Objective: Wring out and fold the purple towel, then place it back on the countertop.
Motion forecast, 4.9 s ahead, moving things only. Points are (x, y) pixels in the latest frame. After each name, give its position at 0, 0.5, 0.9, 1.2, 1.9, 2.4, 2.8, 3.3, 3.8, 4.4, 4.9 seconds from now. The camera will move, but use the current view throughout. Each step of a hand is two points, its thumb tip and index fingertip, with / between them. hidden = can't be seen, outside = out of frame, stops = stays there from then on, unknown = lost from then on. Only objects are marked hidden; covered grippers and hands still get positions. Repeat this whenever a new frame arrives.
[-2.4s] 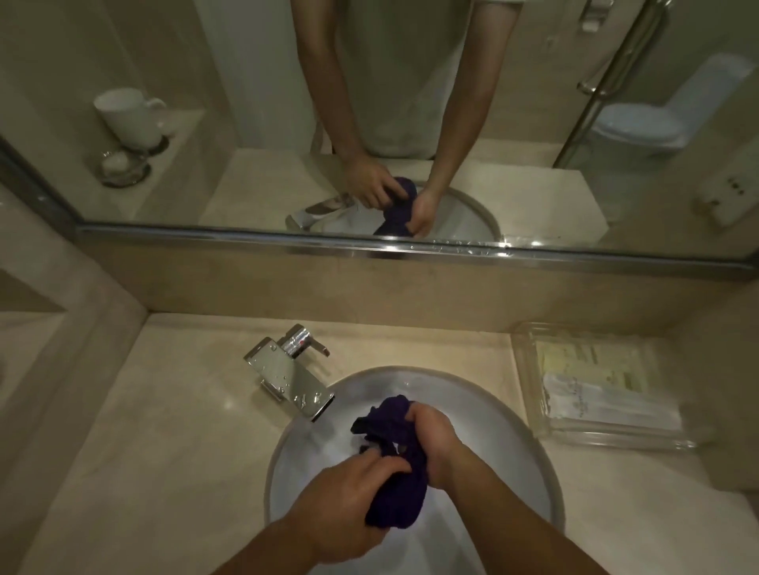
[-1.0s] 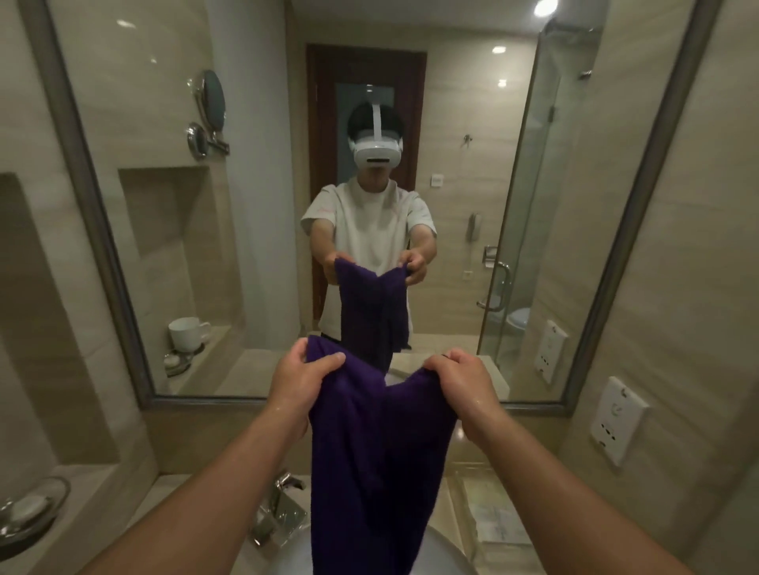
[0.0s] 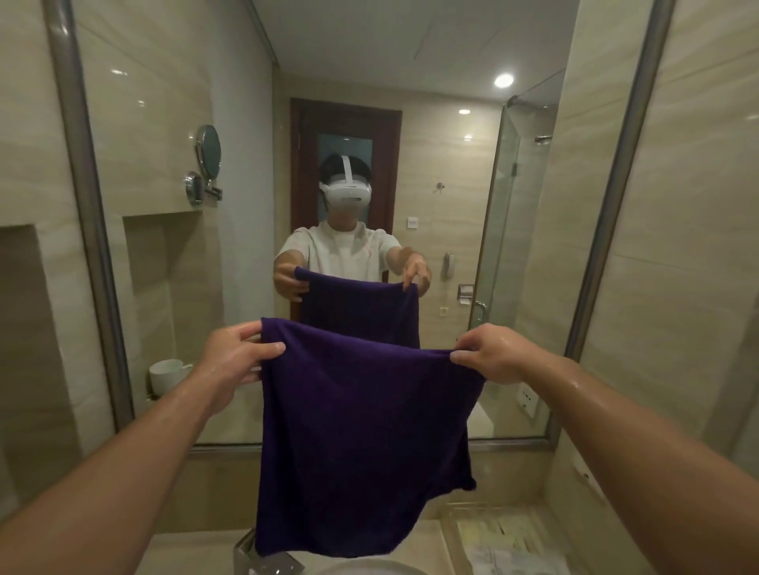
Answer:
purple towel: (362, 436) (373, 428) (375, 432) (383, 416) (397, 427) (403, 438) (407, 396) (404, 441) (396, 449) (387, 463) (392, 482)
left hand: (286, 350)/(285, 324) (304, 339)/(296, 324) (296, 327)/(293, 320) (305, 333)/(293, 328) (404, 299)/(409, 338) (326, 425)/(338, 441) (382, 436)/(412, 448) (385, 337)/(405, 341) (356, 452)/(402, 480) (382, 439)/(398, 445) (389, 460)/(378, 463)
right hand: (452, 352)/(451, 364) (430, 357)/(441, 347) (458, 359)/(456, 358) (459, 343)/(451, 344) (382, 353)/(381, 343) (402, 326)/(399, 335) (422, 295)/(420, 313) (390, 358)/(390, 351) (381, 401)/(385, 395) (365, 430)/(361, 431) (384, 463)/(384, 469)

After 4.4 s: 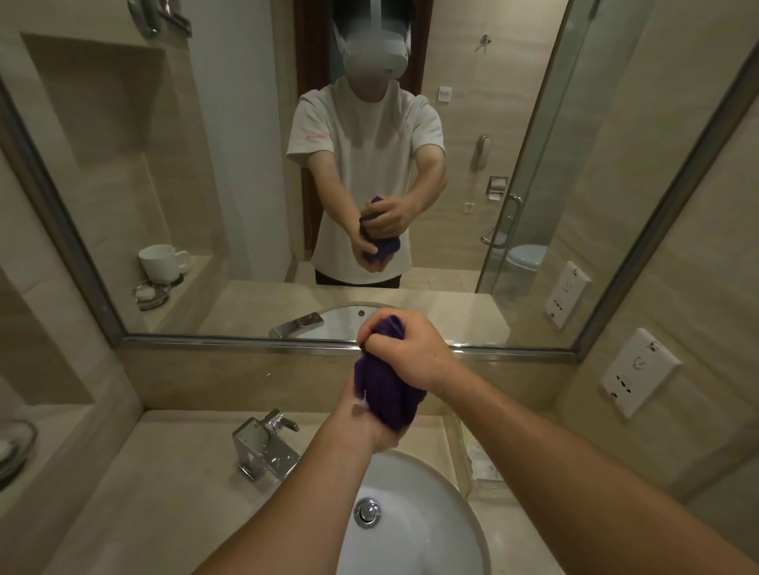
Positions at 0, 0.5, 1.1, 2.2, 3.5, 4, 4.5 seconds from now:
purple towel: (388, 379) (393, 398) (377, 414) (393, 414) (393, 399) (418, 438) (383, 395)
left hand: (384, 350)/(404, 357) (391, 375)/(376, 380) (356, 365)/(369, 385) (401, 404)/(382, 399) (396, 396)/(401, 386) (408, 433)/(420, 426) (363, 353)/(373, 357)
right hand: (362, 342)/(357, 343) (386, 375)/(385, 381) (384, 369)/(399, 368) (387, 395)/(373, 399) (383, 397)/(369, 395) unknown

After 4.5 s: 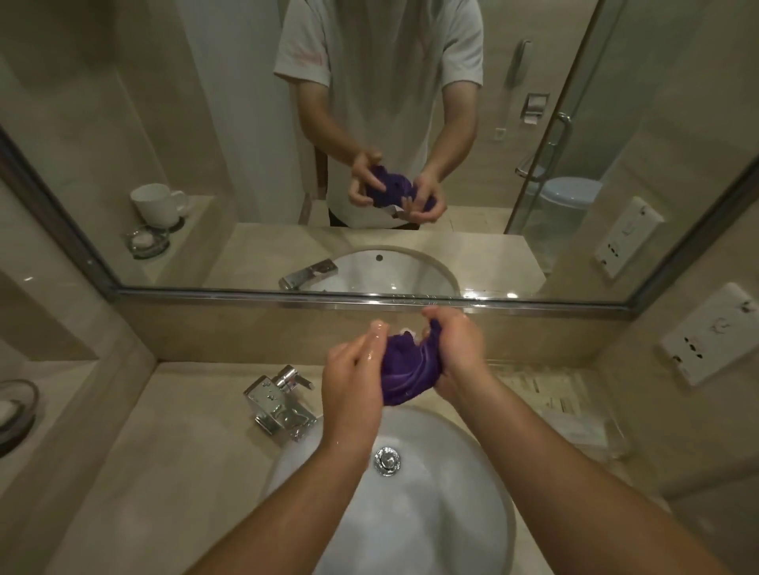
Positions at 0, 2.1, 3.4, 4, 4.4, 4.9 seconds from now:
purple towel: (408, 366) (401, 401) (387, 370) (389, 368) (427, 345) (450, 273)
left hand: (383, 321)/(396, 324) (382, 446)/(388, 375) (411, 320)/(405, 296) (405, 310)/(385, 279) (380, 273)/(395, 269) (341, 324)/(364, 325)
right hand: (423, 316)/(428, 318) (410, 360)/(405, 356) (406, 276)/(415, 314) (434, 233)/(424, 246) (419, 210)/(427, 214) (660, 60)/(630, 33)

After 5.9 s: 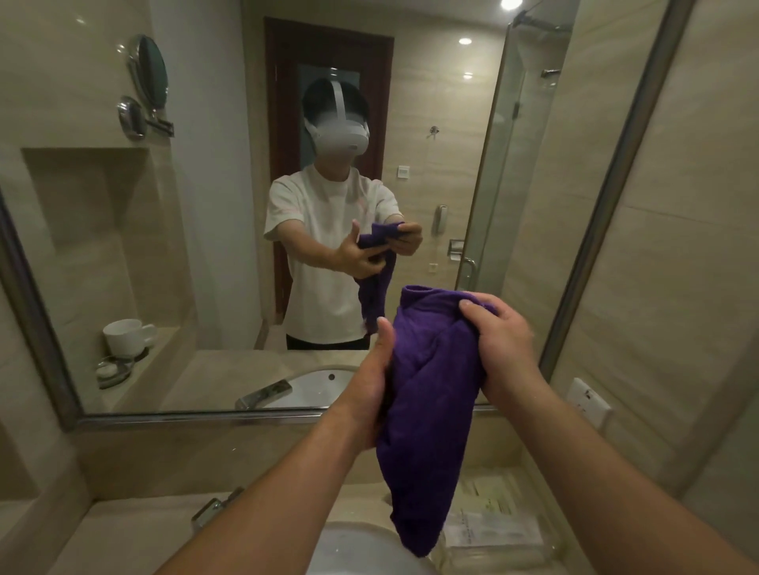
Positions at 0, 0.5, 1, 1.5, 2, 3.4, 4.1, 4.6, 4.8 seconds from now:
purple towel: (429, 403) (389, 415) (414, 396) (426, 355) (440, 384) (283, 376) (259, 419) (225, 474) (251, 490)
left hand: (405, 317)/(441, 343) (439, 336)/(434, 343) (303, 325)/(311, 314) (396, 355)/(391, 341) (350, 363)/(353, 362) (147, 256)/(160, 255) (96, 315)/(115, 311) (127, 391)/(118, 385) (240, 369)/(241, 359)
right hand: (459, 306)/(450, 298) (422, 303)/(414, 312) (439, 244)/(438, 245) (398, 207)/(400, 208) (477, 204)/(480, 209) (403, 264)/(397, 270) (364, 301)/(378, 296) (318, 365)/(327, 361) (272, 353)/(277, 352)

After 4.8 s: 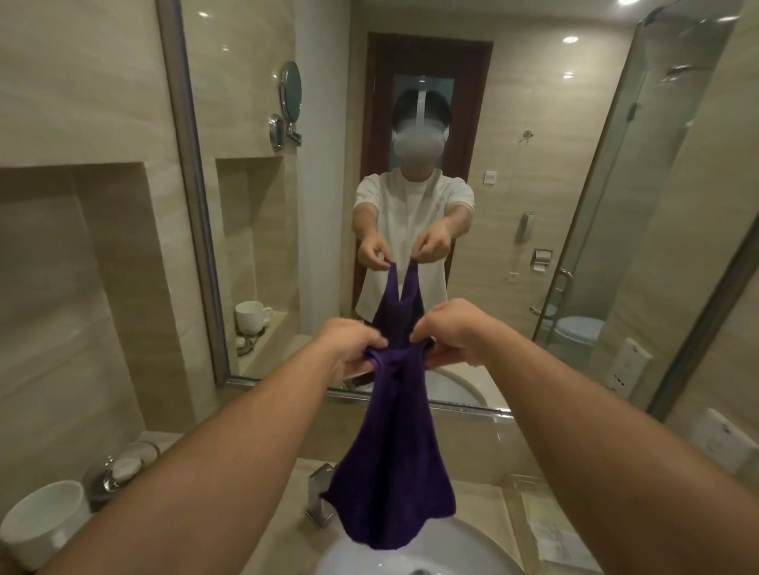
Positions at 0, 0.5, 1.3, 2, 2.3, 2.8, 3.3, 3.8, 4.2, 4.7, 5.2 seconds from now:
purple towel: (394, 456) (435, 431) (459, 418) (534, 412) (473, 399) (468, 389) (479, 378) (376, 387) (291, 373) (277, 416) (237, 441)
left hand: (384, 352)/(385, 343) (429, 322)/(442, 299) (444, 370)/(440, 331) (478, 359)/(472, 349) (452, 316)/(479, 301) (413, 326)/(442, 314) (436, 328)/(430, 319) (378, 282)/(342, 289) (310, 252)/(279, 262) (240, 317)/(202, 319) (200, 377)/(211, 379)
right hand: (413, 341)/(416, 340) (448, 315)/(433, 294) (485, 308)/(468, 306) (595, 319)/(567, 323) (553, 301)/(527, 307) (505, 271)/(473, 279) (523, 274)/(512, 292) (433, 295)/(439, 294) (304, 339)/(322, 334) (317, 305)/(346, 309) (267, 323)/(307, 331)

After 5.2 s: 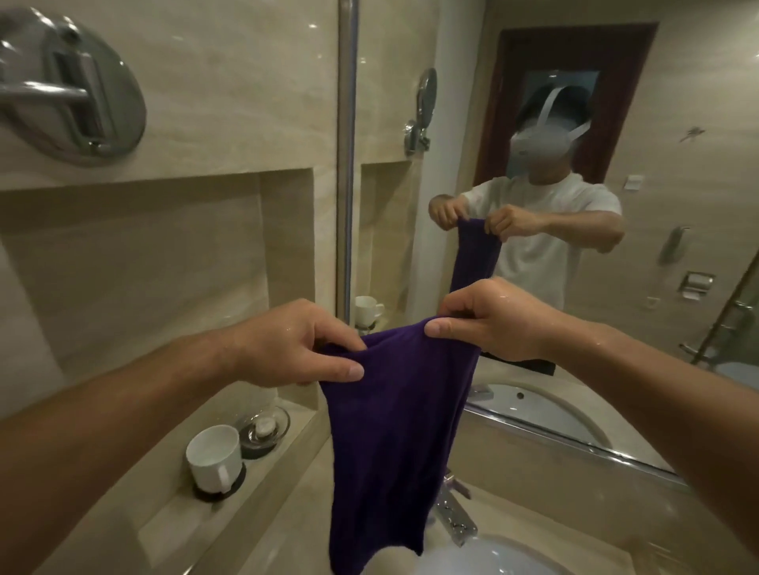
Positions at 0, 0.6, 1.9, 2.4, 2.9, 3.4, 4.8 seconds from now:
purple towel: (391, 433) (367, 419) outside outside outside outside outside
left hand: (365, 366)/(371, 370) (323, 370)/(331, 363) outside outside outside/(282, 561) outside outside/(588, 566)
right hand: (425, 325)/(458, 338) (392, 344)/(401, 348) outside outside (333, 564)/(331, 552) outside/(328, 573) outside

